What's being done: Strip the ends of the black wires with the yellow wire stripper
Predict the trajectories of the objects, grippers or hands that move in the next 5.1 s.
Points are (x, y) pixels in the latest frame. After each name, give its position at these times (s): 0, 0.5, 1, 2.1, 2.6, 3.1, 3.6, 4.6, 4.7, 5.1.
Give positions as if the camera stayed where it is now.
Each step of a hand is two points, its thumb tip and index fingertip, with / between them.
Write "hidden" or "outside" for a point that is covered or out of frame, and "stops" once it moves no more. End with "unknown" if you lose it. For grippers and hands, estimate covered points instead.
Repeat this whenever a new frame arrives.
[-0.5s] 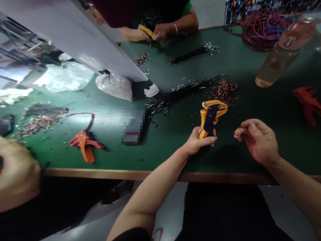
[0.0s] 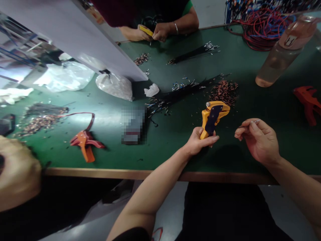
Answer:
yellow and navy wire stripper: (212, 118) (209, 117) (214, 123) (215, 127) (216, 130) (216, 131) (216, 133) (196, 110) (199, 111) (207, 115)
short black wire: (246, 126) (263, 116) (258, 116) (248, 123) (248, 123) (249, 124) (251, 123) (260, 115) (259, 115) (252, 123)
left hand: (221, 138)/(213, 140) (215, 144)/(221, 130) (213, 152)/(225, 135) (213, 154)/(226, 143) (214, 154)/(224, 146) (216, 155)/(220, 149) (220, 155)/(219, 152) (205, 132)/(212, 122) (208, 135)/(215, 123) (215, 142)/(220, 127)
right hand: (247, 120)/(243, 126) (266, 109)/(259, 116) (265, 109)/(260, 115) (255, 108)/(253, 119) (254, 107)/(252, 119) (254, 108)/(252, 120) (257, 107)/(254, 119) (271, 103)/(262, 114) (271, 104)/(260, 115) (255, 120)/(245, 121)

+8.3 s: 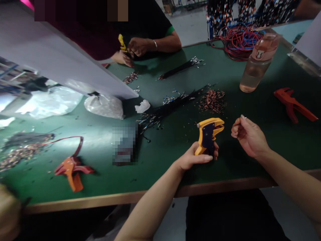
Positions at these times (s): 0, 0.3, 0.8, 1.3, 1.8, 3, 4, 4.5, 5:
yellow and navy wire stripper: (208, 135) (208, 137) (208, 138) (205, 133) (208, 138) (207, 135) (189, 124) (205, 132) (203, 132)
short black wire: (235, 125) (236, 125) (236, 126) (237, 125) (236, 126) (236, 124) (235, 132) (232, 139) (230, 143)
left hand: (211, 160)/(217, 148) (213, 159)/(215, 152) (214, 156)/(210, 156) (209, 158)/(215, 149) (212, 162)/(218, 152) (215, 154)/(211, 154) (203, 145)/(206, 132) (214, 158)/(218, 142) (213, 153)/(214, 143)
right hand: (239, 115)/(235, 124) (239, 114)/(236, 124) (240, 115)/(237, 124) (241, 113)/(238, 123) (240, 114)/(236, 124) (242, 112)/(237, 124) (232, 132)/(225, 132) (228, 140)/(221, 140) (226, 143)/(218, 146)

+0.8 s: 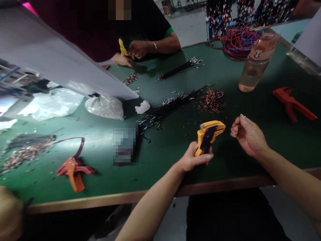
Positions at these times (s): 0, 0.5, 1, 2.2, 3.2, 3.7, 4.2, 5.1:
yellow and navy wire stripper: (207, 137) (204, 133) (208, 137) (206, 135) (188, 124) (204, 132) stops
short black wire: (235, 125) (236, 124) (235, 125) (235, 124) (234, 131) (231, 138) (228, 142) (229, 141)
left hand: (213, 155)/(209, 155) (209, 157)/(214, 148) (211, 162)/(217, 151) (214, 153)/(210, 153) (202, 145)/(205, 132) (213, 157)/(217, 141) (212, 153)/(213, 142) (216, 148)/(208, 152)
right hand: (239, 114)/(236, 123) (239, 112)/(236, 122) (238, 113)/(235, 123) (241, 111)/(236, 123) (230, 131)/(224, 132) (227, 139)/(220, 139) (225, 142)/(217, 145) (225, 141)/(218, 144)

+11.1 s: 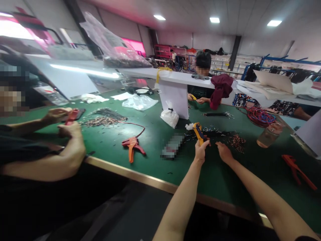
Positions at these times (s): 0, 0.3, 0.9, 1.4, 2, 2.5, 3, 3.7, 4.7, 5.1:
yellow and navy wire stripper: (199, 133) (206, 136) (215, 142) (217, 143) (220, 145) (231, 152) (228, 153) (229, 157) stops
short black wire: hidden (236, 151) (242, 160) (242, 159) (242, 159) (249, 161) (247, 163) (243, 163) stops
left hand: (210, 141)/(206, 137) (215, 145)/(214, 141) (222, 154)/(223, 149) (223, 156)/(224, 149) (225, 158)/(225, 153) (235, 166)/(236, 162) (232, 168)/(234, 162) (233, 171)/(234, 166) (236, 171)/(234, 170) (237, 171)/(233, 171)
right hand: (218, 148)/(212, 145) (237, 154)/(232, 151) (245, 161)/(240, 160) (244, 160)/(238, 159) (246, 160)/(239, 160) (255, 162)/(247, 163) (252, 162)/(244, 163) (248, 160)/(240, 163) stops

